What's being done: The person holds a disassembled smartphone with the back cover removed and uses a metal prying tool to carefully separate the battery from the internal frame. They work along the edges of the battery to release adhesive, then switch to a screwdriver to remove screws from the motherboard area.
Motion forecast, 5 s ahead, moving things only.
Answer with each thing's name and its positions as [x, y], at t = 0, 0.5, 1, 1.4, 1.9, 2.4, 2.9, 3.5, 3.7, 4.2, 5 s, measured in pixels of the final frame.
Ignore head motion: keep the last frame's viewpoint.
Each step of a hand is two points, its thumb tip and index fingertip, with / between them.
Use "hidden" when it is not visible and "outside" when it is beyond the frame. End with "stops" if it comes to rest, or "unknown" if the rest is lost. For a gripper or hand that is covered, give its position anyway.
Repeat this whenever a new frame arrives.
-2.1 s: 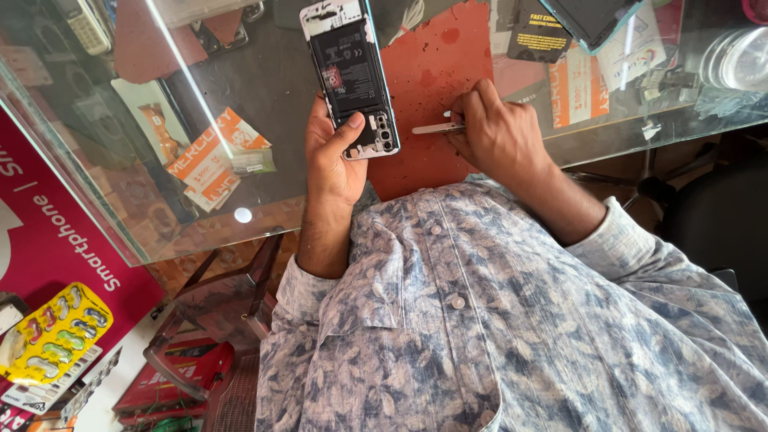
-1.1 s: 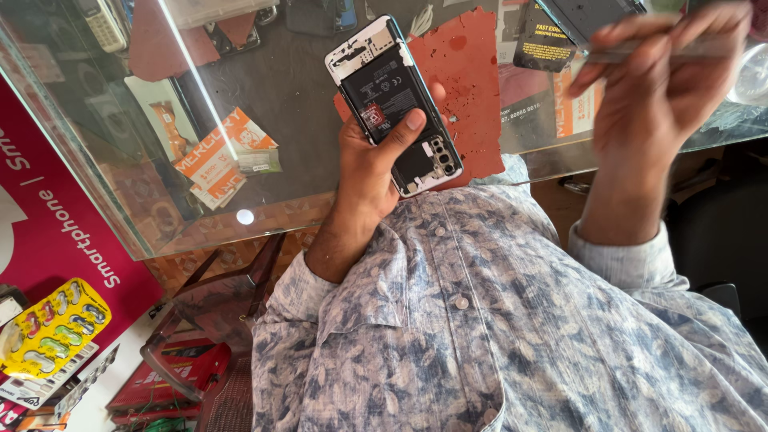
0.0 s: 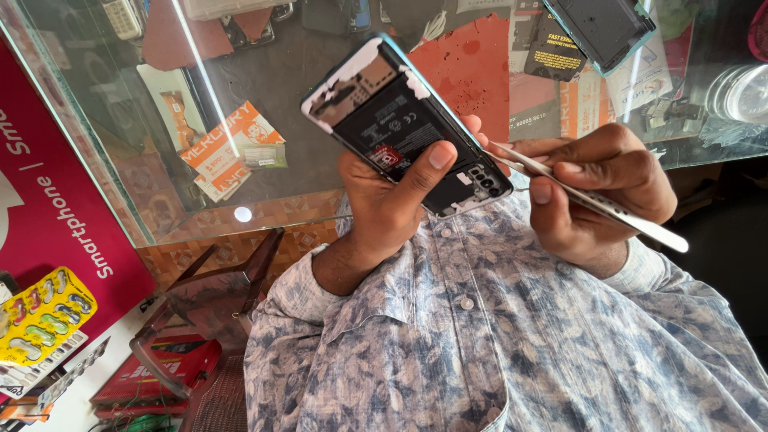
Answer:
smartphone with exposed battery: [410, 130] [424, 137] [426, 147] [432, 128] [426, 135] [423, 137] [426, 139] [431, 130] [445, 144] [459, 151] [452, 146]
perforated metal tweezers: [584, 197] [634, 158] [627, 163] [616, 182] [611, 189] [606, 186] [620, 175] [622, 134] [618, 155] [600, 104] [568, 84]
left hand: [445, 147]/[449, 133] [434, 147]/[449, 123] [444, 170]/[452, 157] [453, 149]/[460, 125] [446, 160]/[462, 140] [439, 155]/[437, 122] [448, 161]/[453, 131] [439, 142]/[443, 134] [441, 135]/[447, 120] [455, 141]/[463, 126] [447, 137]/[456, 129]
right hand: [545, 170]/[574, 169] [594, 146]/[614, 125] [582, 150]/[604, 129] [568, 170]/[598, 151] [563, 166]/[602, 149] [553, 156]/[594, 148] [543, 146]/[582, 140] [521, 147]/[550, 123] [508, 177]/[536, 154] [529, 151]/[536, 144] [524, 120]/[519, 134]

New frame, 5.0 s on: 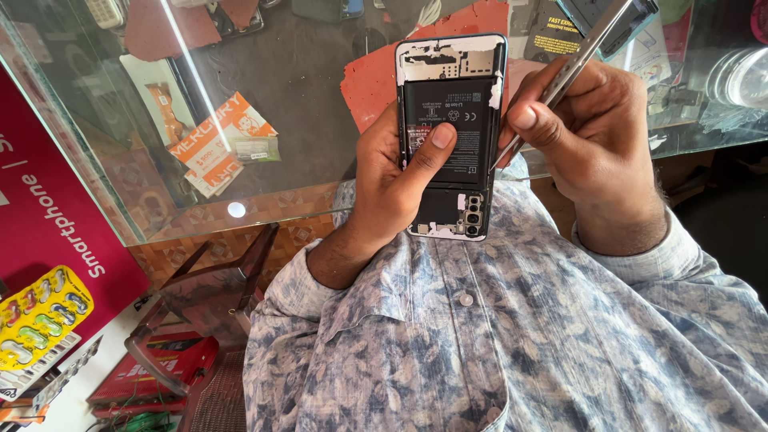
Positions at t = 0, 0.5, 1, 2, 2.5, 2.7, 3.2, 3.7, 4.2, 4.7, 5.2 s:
smartphone with exposed battery: [449, 142] [445, 138] [445, 136] [452, 144] [451, 145] [452, 144] [449, 145] [437, 144] [402, 109] [496, 106] [428, 84]
perforated metal tweezers: [569, 74] [617, 121] [611, 174] [576, 82] [572, 80] [571, 80] [571, 73] [581, 83] [626, 109] [631, 93] [565, 59]
left hand: [443, 132]/[452, 123] [440, 137]/[446, 119] [445, 138]/[450, 117] [446, 137]/[457, 127] [444, 134]/[454, 127] [444, 133]/[454, 128] [443, 134]/[455, 126] [435, 133]/[446, 124] [411, 111]/[411, 90] [317, 144]/[442, 118] [350, 80]/[432, 26]
right hand: [522, 114]/[518, 128] [559, 149]/[553, 135] [519, 164]/[547, 148] [527, 117]/[524, 126] [525, 114]/[522, 125] [526, 114]/[523, 130] [528, 111]/[522, 128] [545, 116]/[534, 126] [589, 85]/[582, 54] [590, 62]/[577, 56] [468, 142]/[544, 49]

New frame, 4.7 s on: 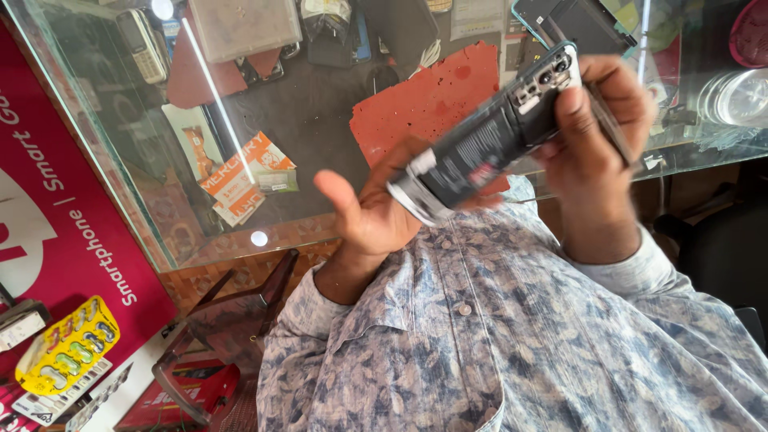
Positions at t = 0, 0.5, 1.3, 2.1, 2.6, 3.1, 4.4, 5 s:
smartphone with exposed battery: [486, 134] [427, 117] [417, 165] [412, 97] [435, 115] stops
perforated metal tweezers: [606, 120] [544, 93] [567, 242] [520, 130] [525, 132] [521, 110] [512, 141] [506, 152]
left hand: [328, 172]/[439, 147] [358, 116]/[429, 69] [322, 203]/[355, 168] [376, 92]/[359, 94] [444, 173]/[421, 136] [441, 169]/[423, 140] [436, 167]/[418, 140] [434, 167]/[417, 138]
right hand: [566, 95]/[557, 90] [464, 167]/[525, 85] [519, 223]/[524, 205] [473, 130]/[484, 126] [481, 129]/[488, 117] [476, 124]/[510, 102] [468, 143]/[505, 130] [468, 145]/[504, 135]

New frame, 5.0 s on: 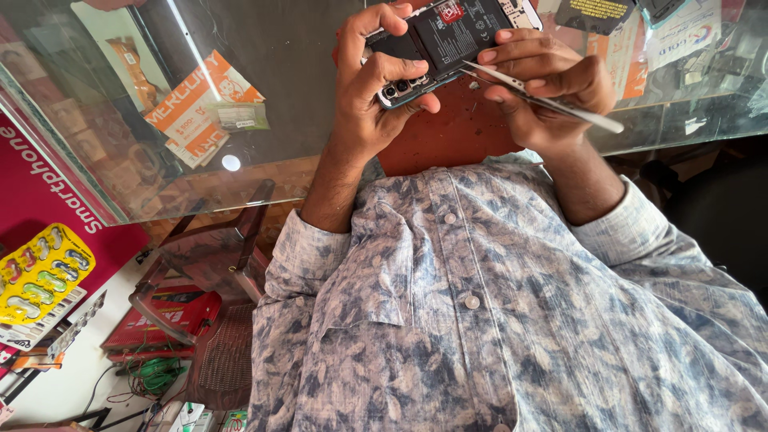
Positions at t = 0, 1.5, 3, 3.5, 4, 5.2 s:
smartphone with exposed battery: [446, 40] [449, 41] [453, 58] [478, 115] [476, 113] [453, 77]
perforated metal tweezers: [540, 101] [578, 91] hidden hidden hidden [620, 46]
left hand: [442, 112]/[422, 72] [445, 112]/[424, 75] [450, 136]/[427, 109] [471, 200]/[447, 175] [458, 212]/[437, 161] [449, 146]/[428, 103]
right hand: [490, 87]/[541, 77] [528, 73]/[564, 65] [690, 1]/[682, 24] outside/[704, 53] outside/[710, 19] [570, 55]/[599, 35]

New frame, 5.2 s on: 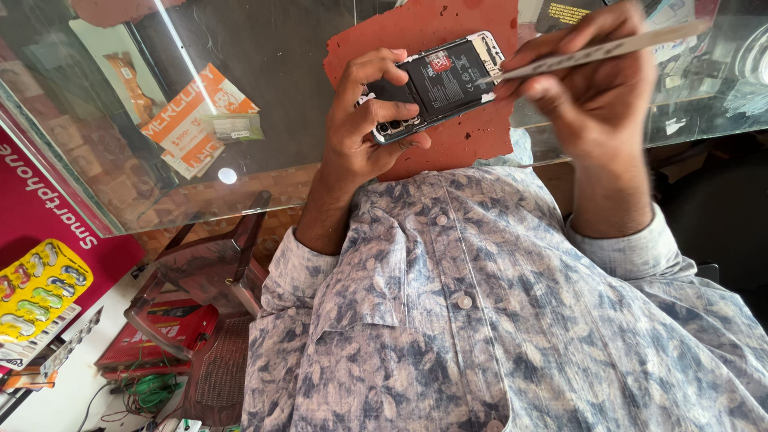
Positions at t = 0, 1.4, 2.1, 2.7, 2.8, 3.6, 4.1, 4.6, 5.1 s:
perforated metal tweezers: [588, 55] [523, 103] [501, 136] [517, 125] [514, 123] [503, 132] [520, 112] [509, 127] [497, 137]
left hand: [435, 152]/[413, 112] [426, 141]/[406, 100] [424, 136]/[405, 95] [425, 135]/[406, 95] [424, 134]/[406, 95] [424, 131]/[404, 92] stops
right hand: [543, 64]/[569, 45] [469, 114]/[503, 95] [458, 132]/[496, 132] [469, 124]/[507, 112] [465, 121]/[501, 111] [457, 123]/[492, 122] [473, 112]/[507, 101] [459, 114]/[496, 116] [454, 123]/[492, 128]

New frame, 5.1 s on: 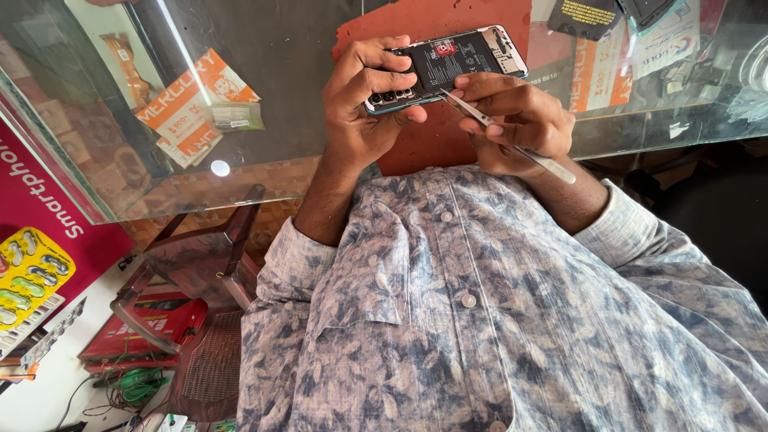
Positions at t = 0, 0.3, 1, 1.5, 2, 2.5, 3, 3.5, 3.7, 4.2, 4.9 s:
perforated metal tweezers: [504, 134] [531, 104] [534, 87] [510, 134] [499, 135] [551, 114] [496, 124] [480, 128] [482, 130] outside hidden
left hand: [430, 122]/[412, 83] [431, 136]/[415, 92] [432, 137]/[416, 94] [429, 130]/[411, 88] [427, 125]/[411, 86] [440, 139]/[424, 96] [446, 141]/[430, 100] [450, 143]/[435, 107] [450, 145]/[434, 107] [448, 144]/[432, 110] [443, 140]/[424, 100]
right hand: [461, 118]/[500, 124] [481, 105]/[517, 93] [475, 104]/[511, 92] [462, 128]/[503, 126] [459, 127]/[497, 130] [518, 115]/[514, 101] [466, 125]/[468, 105] [459, 138]/[474, 106] [463, 133]/[475, 103] outside/[604, 19] outside

